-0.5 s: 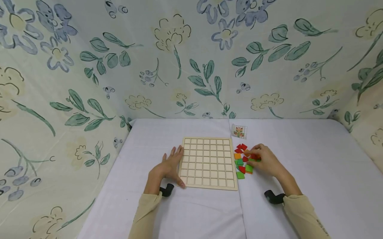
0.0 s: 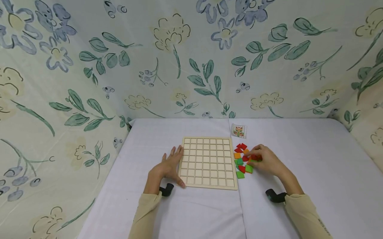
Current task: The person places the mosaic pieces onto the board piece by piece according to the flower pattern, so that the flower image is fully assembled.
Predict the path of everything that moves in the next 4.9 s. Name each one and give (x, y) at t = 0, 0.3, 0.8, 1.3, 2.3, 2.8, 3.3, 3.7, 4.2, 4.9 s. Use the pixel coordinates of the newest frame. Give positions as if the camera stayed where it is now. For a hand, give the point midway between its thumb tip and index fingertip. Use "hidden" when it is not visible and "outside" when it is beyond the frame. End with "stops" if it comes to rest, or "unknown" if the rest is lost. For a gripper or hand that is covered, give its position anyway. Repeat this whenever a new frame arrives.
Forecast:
right hand: (250, 161) (250, 161) (250, 160) (253, 158) (258, 157) (258, 156) (256, 156) stops

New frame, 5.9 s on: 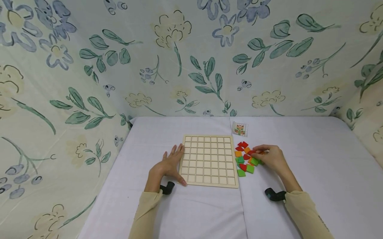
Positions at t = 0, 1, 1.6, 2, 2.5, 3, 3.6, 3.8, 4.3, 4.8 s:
red quarter-circle tile: (251, 153) (251, 151) (237, 150) (220, 145) (215, 145) stops
right hand: (256, 153) (255, 154) (241, 150) (224, 145) (218, 145) (218, 145) (235, 144) (244, 148) (252, 152) (247, 145)

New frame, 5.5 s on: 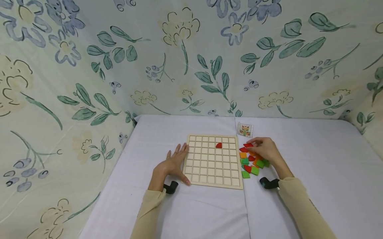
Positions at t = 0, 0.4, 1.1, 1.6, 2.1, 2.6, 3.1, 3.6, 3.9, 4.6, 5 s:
red triangle tile: (247, 145) (246, 142) (213, 144) stops
right hand: (251, 146) (249, 144) (217, 145) (215, 145) (215, 144) (218, 141) (244, 143) (247, 148) (248, 150) (252, 152) (251, 149)

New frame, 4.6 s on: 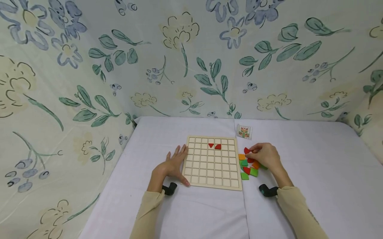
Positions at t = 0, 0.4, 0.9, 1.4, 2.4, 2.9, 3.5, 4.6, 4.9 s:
red quarter-circle tile: (247, 151) (247, 150) (246, 151) (246, 150) (247, 149) (247, 149) (247, 149) (215, 144) (208, 145)
right hand: (251, 153) (250, 150) (249, 152) (252, 151) (251, 150) (251, 151) (252, 150) (220, 145) (211, 145)

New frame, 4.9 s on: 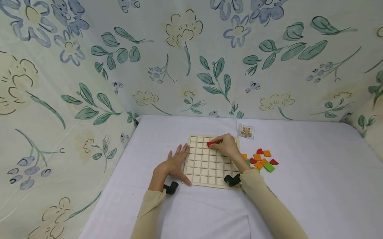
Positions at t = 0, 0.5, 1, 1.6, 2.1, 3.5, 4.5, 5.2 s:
orange square tile: (245, 156) (245, 156) (245, 156) (245, 156) hidden (244, 156) (245, 155) (241, 148)
right hand: (213, 144) (210, 145) (209, 146) (210, 146) (230, 143) (249, 158) (249, 156) (243, 150)

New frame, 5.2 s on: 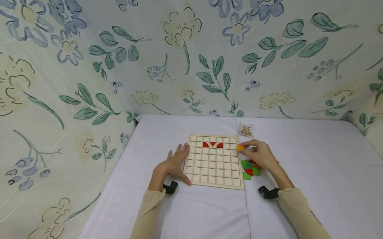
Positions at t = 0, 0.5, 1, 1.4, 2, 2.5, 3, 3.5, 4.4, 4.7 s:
orange square tile: (241, 147) (226, 150) (220, 151) stops
right hand: (243, 149) (228, 151) (224, 152) (224, 152) (223, 152) (226, 150) (252, 151) (264, 156) (262, 158) (260, 157)

